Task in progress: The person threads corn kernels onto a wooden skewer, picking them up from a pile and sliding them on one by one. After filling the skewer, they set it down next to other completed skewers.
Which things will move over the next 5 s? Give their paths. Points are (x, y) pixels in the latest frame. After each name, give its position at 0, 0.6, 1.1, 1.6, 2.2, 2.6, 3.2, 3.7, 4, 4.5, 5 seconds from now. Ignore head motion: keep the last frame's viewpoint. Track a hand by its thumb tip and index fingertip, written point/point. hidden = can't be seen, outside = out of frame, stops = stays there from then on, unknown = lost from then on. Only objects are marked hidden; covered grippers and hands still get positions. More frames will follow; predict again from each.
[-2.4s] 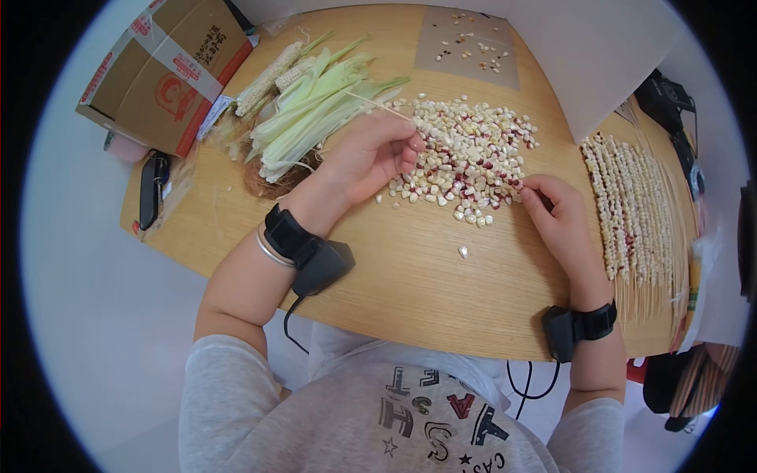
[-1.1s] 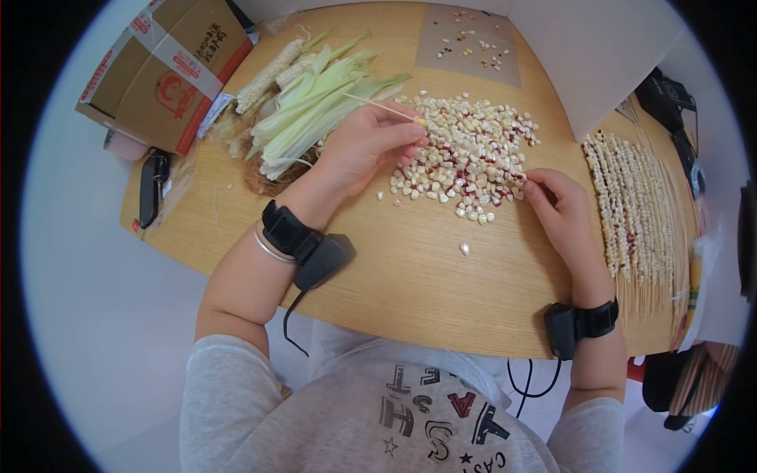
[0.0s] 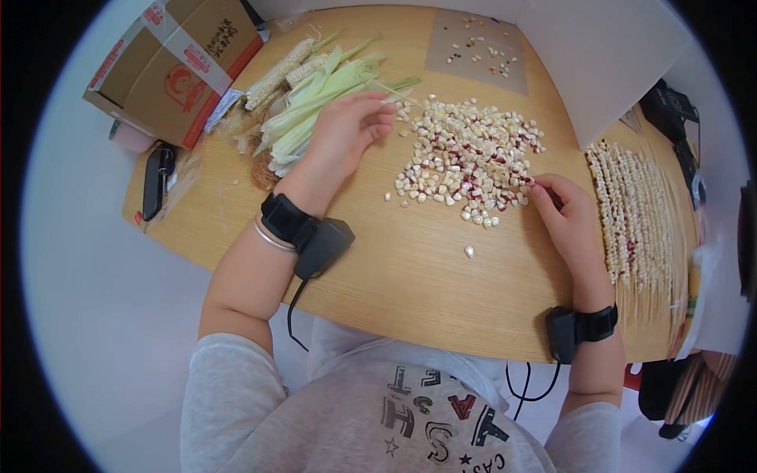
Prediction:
wooden skewer with corn kernels: (453, 138) (453, 141) (455, 142) (456, 142) (454, 143) (455, 141) (455, 139) (452, 137) (448, 137) (472, 111) (459, 125)
white corn kernel: hidden (371, 96) (372, 93) (372, 94) (372, 94) (374, 92) (379, 90) (409, 111) (424, 122) hidden hidden
left hand: (378, 101)/(384, 98) (363, 96)/(373, 92) (366, 93)/(373, 88) unknown

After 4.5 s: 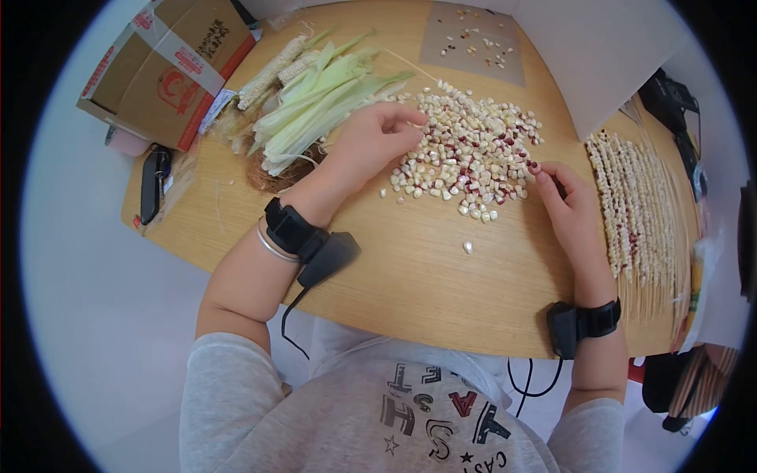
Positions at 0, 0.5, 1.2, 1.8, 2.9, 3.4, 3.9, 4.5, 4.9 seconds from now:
wooden skewer with corn kernels: (467, 103) (454, 118) (453, 123) (451, 134) (452, 132) (451, 133) (450, 126) (442, 129) (466, 106)
white corn kernel: hidden hidden hidden (367, 93) (368, 87) (367, 85) (367, 77) (414, 113) (435, 83)
left hand: (420, 133)/(424, 124) (407, 139)/(415, 121) (393, 112)/(394, 109) (359, 93)/(367, 88) (362, 89)/(366, 84) (363, 88)/(368, 84) (361, 82)/(366, 77) (408, 117)/(412, 110) (405, 119)/(409, 108)

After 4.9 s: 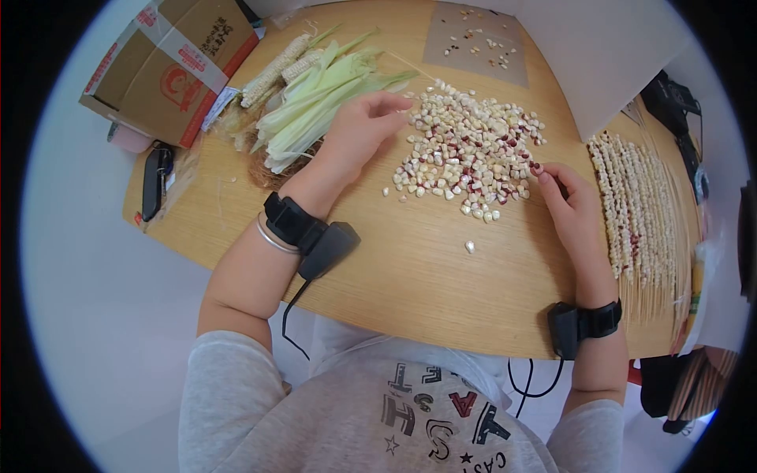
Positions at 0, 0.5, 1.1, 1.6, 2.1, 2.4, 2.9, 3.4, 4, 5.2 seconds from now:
wooden skewer with corn kernels: (470, 105) (460, 114) (458, 118) (460, 116) (461, 126) (453, 130) (453, 132) (452, 132) (454, 131) (458, 133)
white corn kernel: hidden hidden hidden (393, 105) (371, 95) (370, 95) (372, 98) (371, 98) (376, 96) (386, 97)
left hand: (408, 118)/(412, 107) (410, 139)/(418, 115) (433, 165)/(427, 157) (389, 106)/(397, 97) (364, 94)/(375, 88) (366, 96)/(374, 89) (366, 97)/(378, 90) (365, 97)/(379, 91) (367, 95)/(380, 89) (375, 92)/(377, 94)

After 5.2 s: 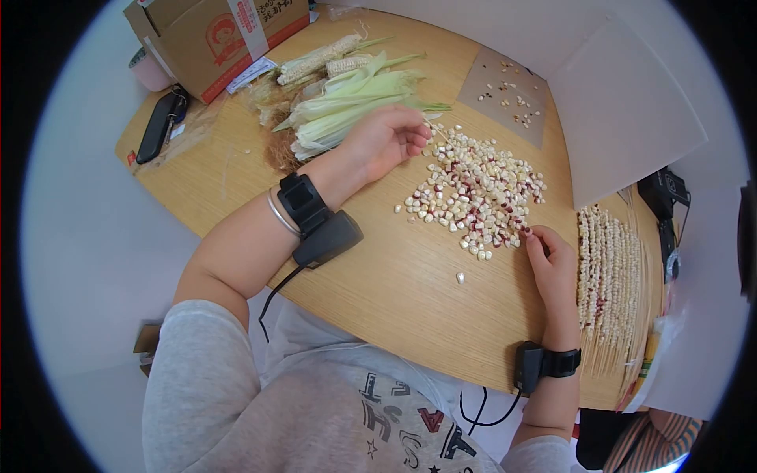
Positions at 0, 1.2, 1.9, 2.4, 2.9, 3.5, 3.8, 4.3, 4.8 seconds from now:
left hand: (419, 116)/(420, 119) (458, 187)/(460, 183) (447, 202)/(453, 197) (446, 196)/(448, 192) (416, 126)/(423, 122) (404, 105)/(410, 113) (407, 109)/(413, 114) stops

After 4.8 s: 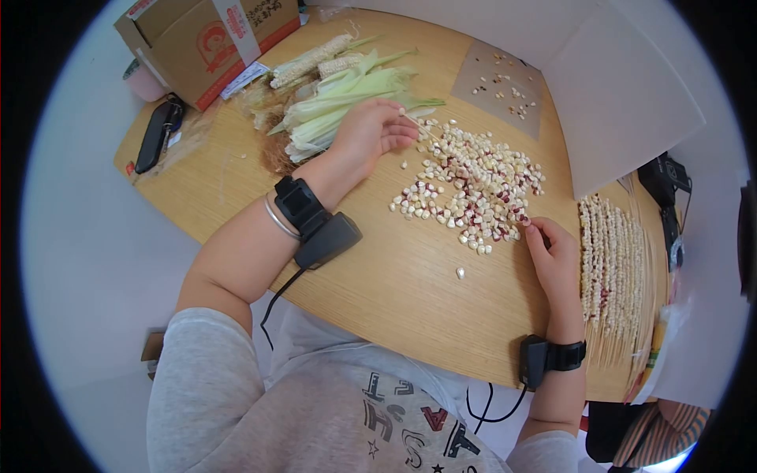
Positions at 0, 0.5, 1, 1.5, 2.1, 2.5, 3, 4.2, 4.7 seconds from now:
wooden skewer with corn kernels: (468, 164) (469, 164) (469, 165) (469, 165) (471, 167) (472, 164) (473, 163) (514, 129) (488, 143)
white corn kernel: (401, 111) (400, 111) (401, 111) (401, 112) (408, 114) (409, 110) (412, 106) (487, 81) (459, 106)
left hand: (396, 110)/(400, 109) (397, 110)/(401, 109) (397, 111)/(406, 109) (397, 111)/(406, 110) (403, 111)/(412, 110) (404, 107)/(412, 110) (405, 104)/(413, 110) (444, 164)/(448, 150) (443, 187)/(461, 170)
right hand: (530, 227)/(529, 225) (530, 228)/(528, 225) (528, 228)/(528, 225) (529, 227)/(528, 224) (531, 229)/(529, 225) (530, 227)/(528, 225) (530, 228)/(528, 226) (542, 219)/(538, 213) (532, 225)/(529, 219)

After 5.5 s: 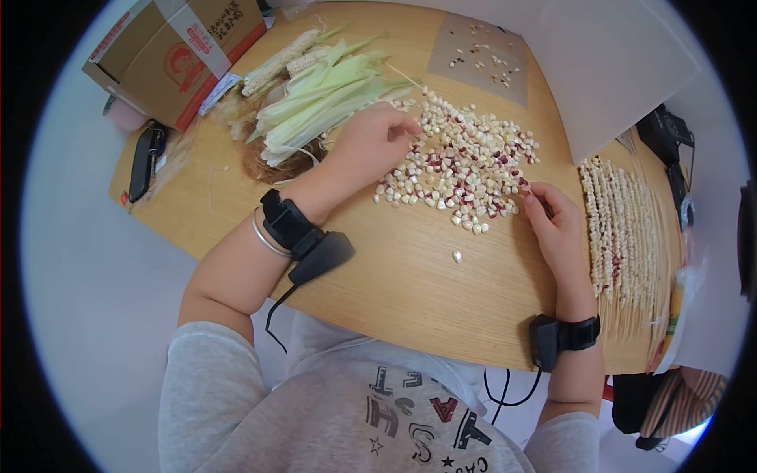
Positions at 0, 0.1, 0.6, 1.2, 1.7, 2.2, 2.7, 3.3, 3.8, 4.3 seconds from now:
wooden skewer with corn kernels: (461, 122) (461, 121) (461, 122) (454, 128) (450, 135) (449, 141) (449, 142) (449, 139) stops
white corn kernel: hidden hidden hidden (372, 96) (374, 93) (371, 92) (372, 93) (374, 90) (371, 87) (395, 100)
left hand: (403, 141)/(412, 133) (401, 143)/(410, 133) (408, 136)/(408, 131) (369, 95)/(376, 89) (368, 93)/(376, 89) (367, 91)/(376, 86) (367, 92)/(379, 89) (368, 92)/(380, 94) (366, 85)/(369, 93) (389, 96)/(387, 103)

